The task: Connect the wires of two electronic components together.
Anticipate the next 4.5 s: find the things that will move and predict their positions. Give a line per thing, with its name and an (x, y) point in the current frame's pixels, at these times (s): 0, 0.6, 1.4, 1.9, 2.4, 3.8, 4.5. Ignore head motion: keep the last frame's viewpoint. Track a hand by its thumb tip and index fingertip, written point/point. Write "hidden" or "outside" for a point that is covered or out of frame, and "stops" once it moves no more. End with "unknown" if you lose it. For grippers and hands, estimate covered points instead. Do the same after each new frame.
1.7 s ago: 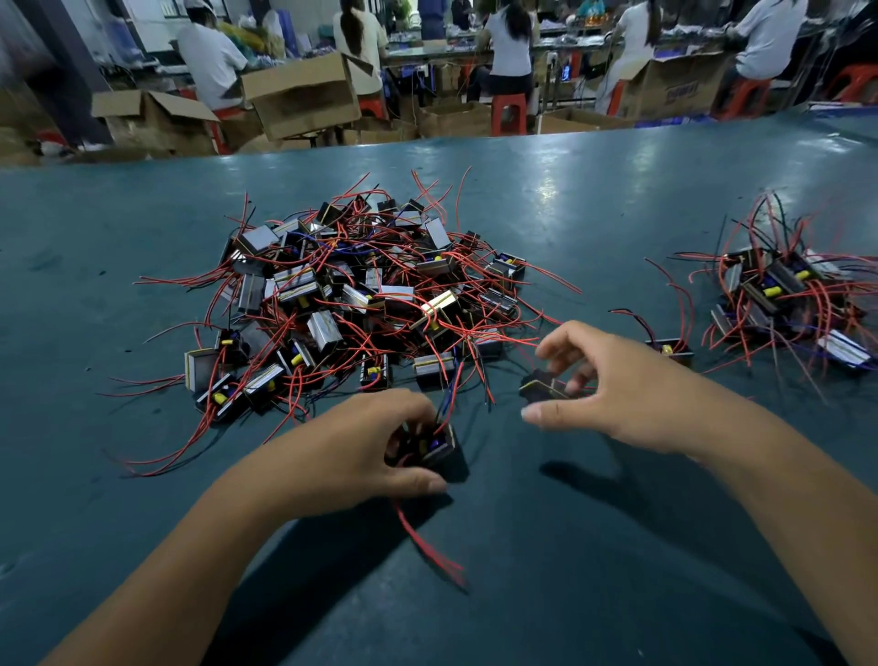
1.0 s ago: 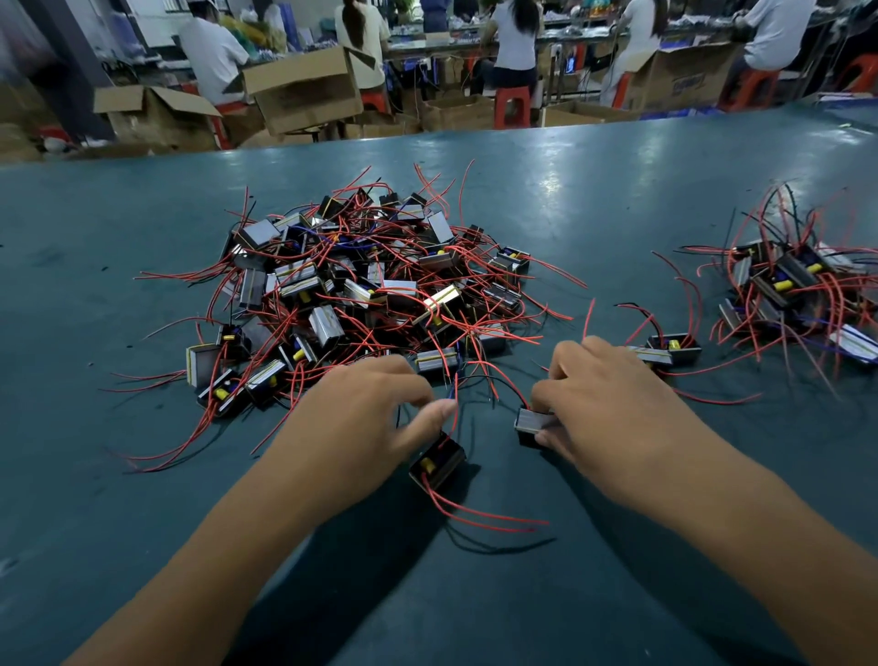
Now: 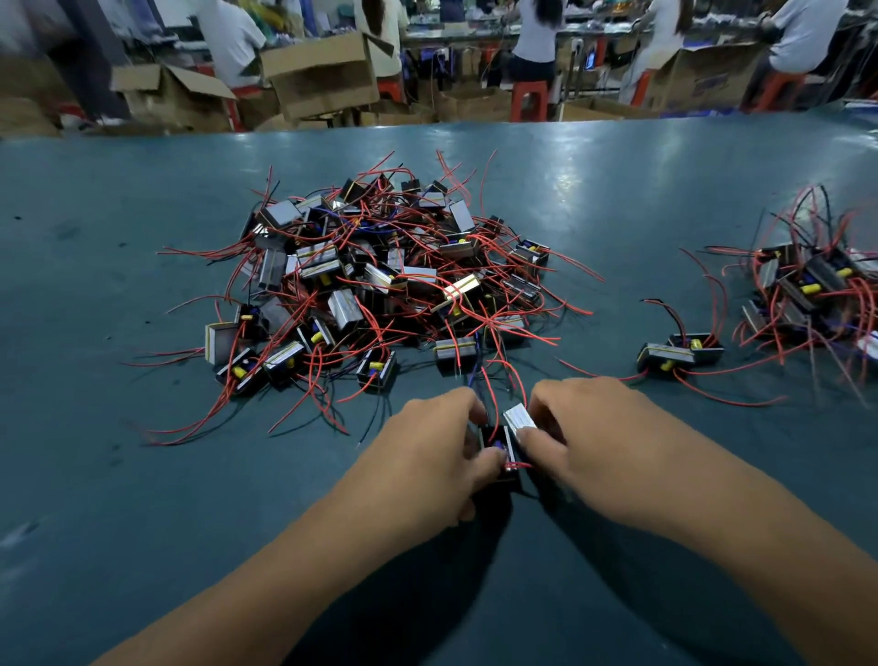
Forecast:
black wired module with yellow part: (497, 460) (505, 469) (491, 455) (491, 455) (491, 455) (516, 416) (567, 399)
grey-sided wired module: (520, 424) (530, 432) (528, 415) (520, 426) (511, 408) (534, 399) (540, 369)
left hand: (503, 448)/(488, 433) (509, 452)/(482, 445) (516, 400)/(506, 397) (524, 389)/(504, 411) (510, 367)/(497, 378) (525, 450)/(498, 430) (542, 428)/(515, 347)
right hand: (516, 424)/(543, 430) (513, 447)/(528, 411) (531, 419)/(513, 400) (522, 427)/(503, 417) (514, 414)/(495, 397) (494, 414)/(534, 410) (533, 379)/(534, 373)

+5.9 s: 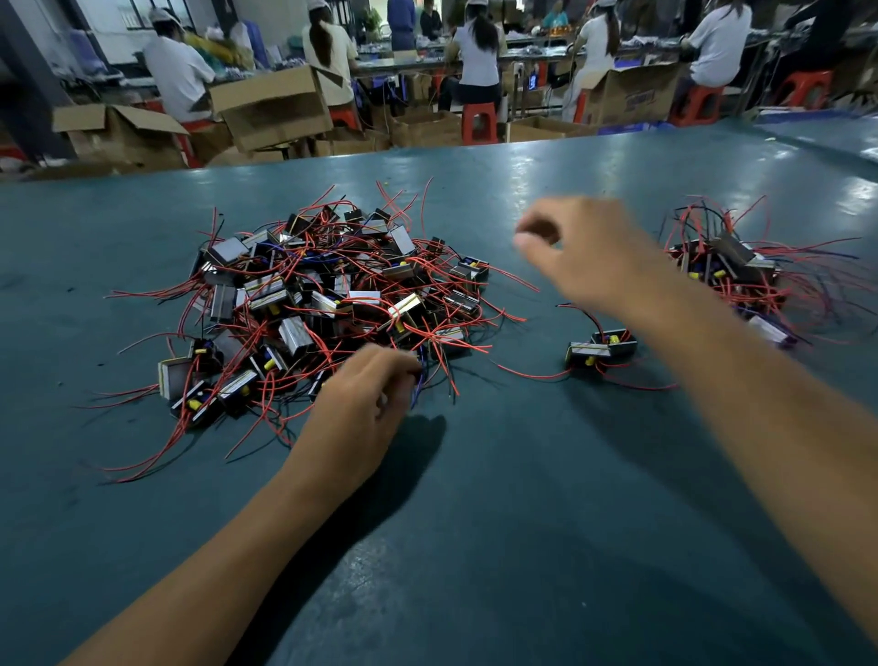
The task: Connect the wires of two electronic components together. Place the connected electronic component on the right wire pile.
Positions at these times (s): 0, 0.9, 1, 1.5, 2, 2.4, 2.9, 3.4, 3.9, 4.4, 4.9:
black module with long red wires: hidden (397, 350) (411, 358) (437, 383) (452, 436) (436, 434) (399, 451) (399, 451) (399, 451) (392, 454) (385, 457)
black module with red and black wires: hidden hidden hidden hidden (405, 351) (405, 351) (405, 351) (398, 348) (434, 376) (515, 387) (501, 412)
left hand: (401, 377)/(408, 364) (391, 365)/(380, 358) (401, 371)/(390, 356) (430, 396)/(424, 349) (423, 403)/(413, 402) (440, 441)/(435, 419) (417, 387)/(423, 361) (404, 372)/(409, 353) (427, 389)/(445, 381) (441, 419)/(439, 425) (426, 424)/(415, 421)
right hand: (513, 242)/(514, 241) (489, 309)/(499, 293) (492, 298)/(505, 281) (447, 396)/(459, 366) (444, 463)/(475, 449) (478, 424)/(499, 421) (482, 397)/(514, 396) (485, 348)/(498, 341) (454, 393)/(450, 357) (508, 416)/(531, 387) (497, 417)/(496, 388)

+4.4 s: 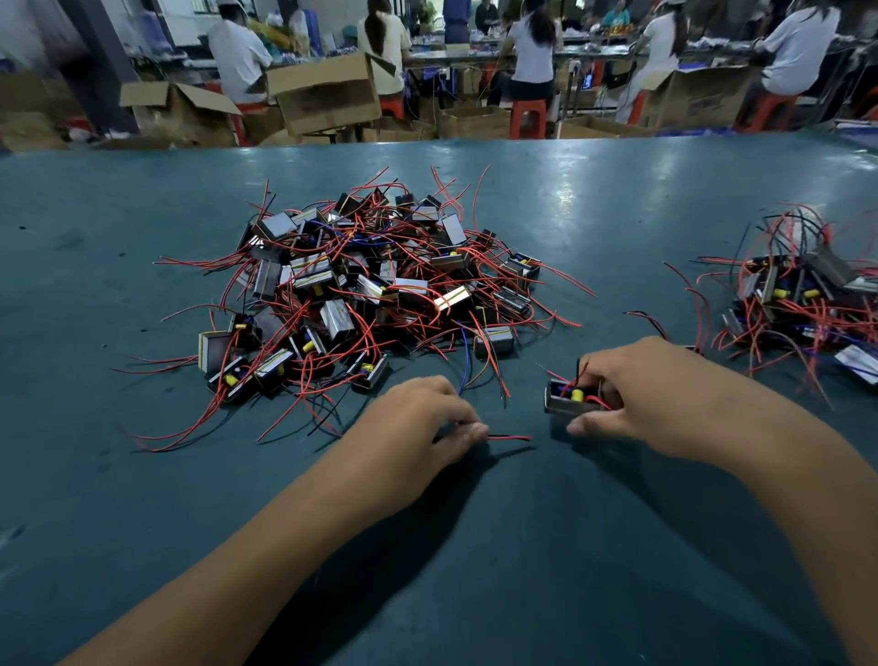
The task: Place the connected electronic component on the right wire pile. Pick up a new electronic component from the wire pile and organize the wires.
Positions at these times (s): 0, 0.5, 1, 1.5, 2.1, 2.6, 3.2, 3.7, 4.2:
black module with long red wires: (430, 456) (423, 458) (415, 461) (413, 463) hidden hidden hidden hidden hidden
black module with red and black wires: (571, 398) (554, 424) (546, 428) (545, 429) (522, 452) (525, 439) (512, 438) (510, 437) (551, 409)
left hand: (487, 424)/(482, 430) (469, 427)/(459, 424) (458, 422)/(454, 405) (458, 422)/(461, 406) (536, 481)/(525, 452) (498, 408)/(488, 416) (481, 400)/(476, 411) (485, 415)/(477, 416) (478, 431)/(462, 404)
right hand: (559, 429)/(587, 400) (547, 429)/(547, 396) (542, 412)/(541, 415) (522, 407)/(551, 414) (496, 437)/(524, 433) (517, 387)/(517, 380) (482, 395)/(485, 416) (501, 401)/(491, 406) (509, 404)/(506, 409)

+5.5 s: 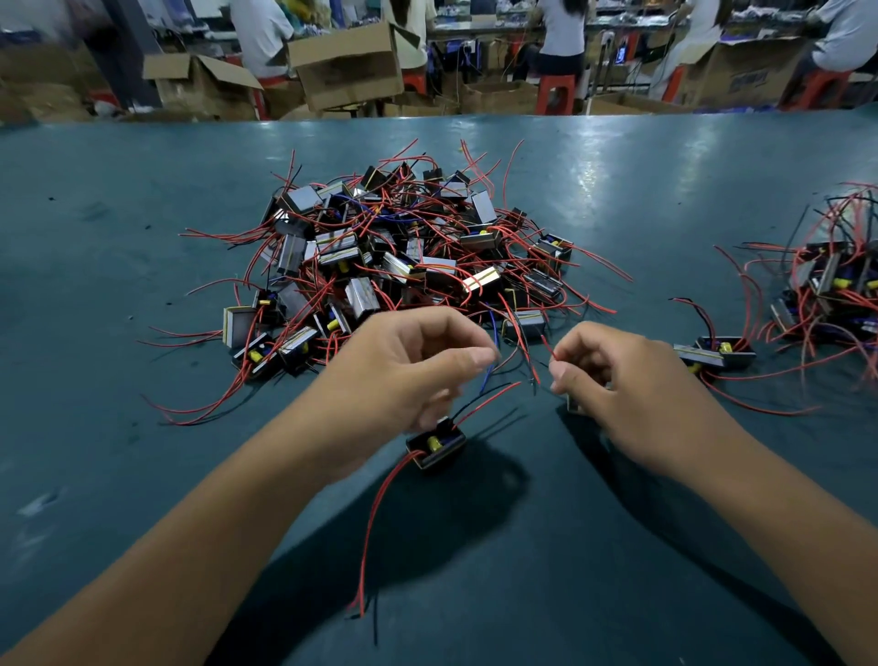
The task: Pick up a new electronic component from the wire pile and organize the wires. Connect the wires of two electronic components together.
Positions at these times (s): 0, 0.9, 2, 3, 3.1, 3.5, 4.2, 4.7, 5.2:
left hand: (489, 362)/(488, 371) (502, 384)/(491, 386) (507, 403)/(491, 385) (508, 400)/(490, 400) (508, 392)/(490, 399) (517, 406)/(501, 402) (506, 373)/(486, 395) (510, 377)/(492, 399) (514, 379)/(495, 400)
right hand: (552, 363)/(559, 375) (537, 360)/(541, 365) (538, 361)/(543, 373) (538, 362)/(549, 372) (538, 363)/(550, 369) (533, 370)/(536, 376) (526, 369)/(513, 371) (525, 371)/(518, 371) (516, 368)/(517, 372)

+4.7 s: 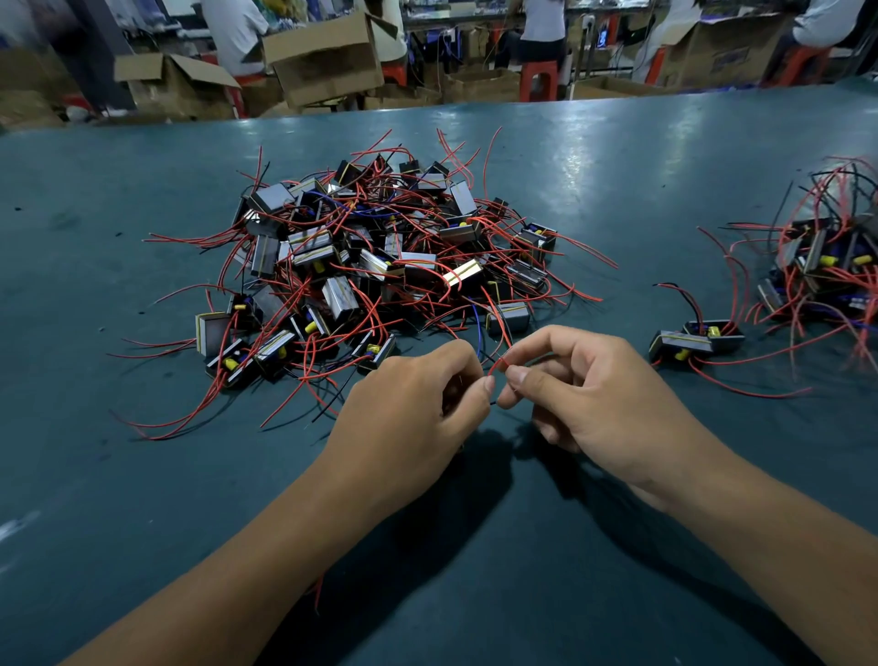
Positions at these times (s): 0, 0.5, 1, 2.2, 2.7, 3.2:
left hand: (493, 375)/(476, 399) (497, 378)/(479, 400) (503, 382)/(485, 403) (496, 367)/(476, 381) (477, 378)/(455, 415) (481, 397)/(481, 383)
right hand: (509, 368)/(502, 369) (499, 365)/(500, 370) (499, 371)/(499, 380) (490, 394)/(497, 406) (483, 402)/(492, 412) (488, 404)/(494, 412)

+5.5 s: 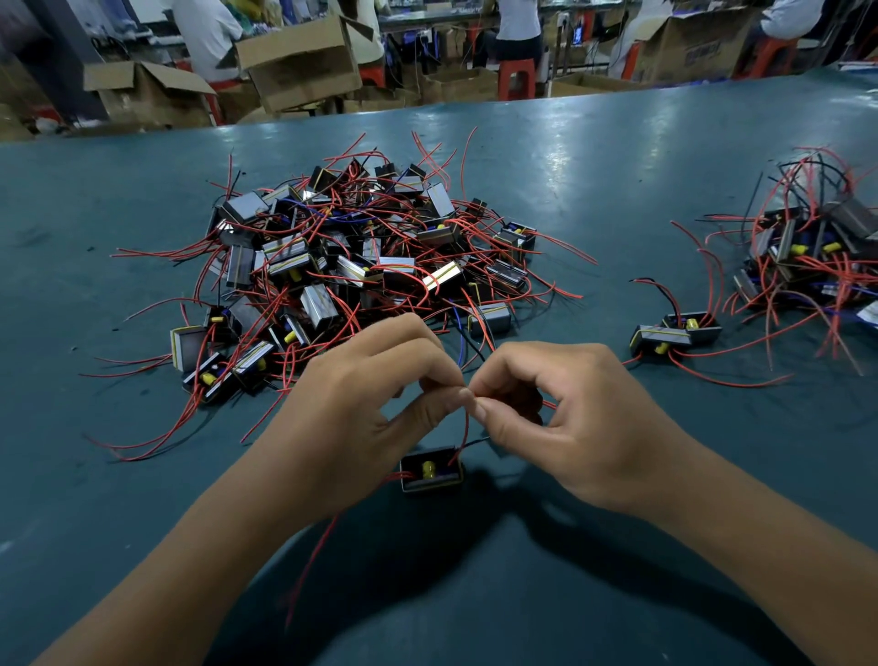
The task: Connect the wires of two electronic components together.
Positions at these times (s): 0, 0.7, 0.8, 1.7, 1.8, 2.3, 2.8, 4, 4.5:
left hand: (468, 379)/(452, 391) (448, 389)/(472, 375) (446, 386)/(469, 365) (461, 374)/(457, 372) (463, 373)/(453, 381) (472, 378)/(460, 404) (456, 380)/(450, 412) (433, 363)/(440, 378) (458, 397)/(468, 369)
right hand: (471, 403)/(477, 411) (476, 386)/(487, 398) (476, 390)/(486, 401) (472, 405)/(477, 414) (470, 401)/(476, 411) (472, 397)/(479, 405) (463, 403)/(473, 413) (468, 395)/(478, 408) (474, 393)/(484, 404)

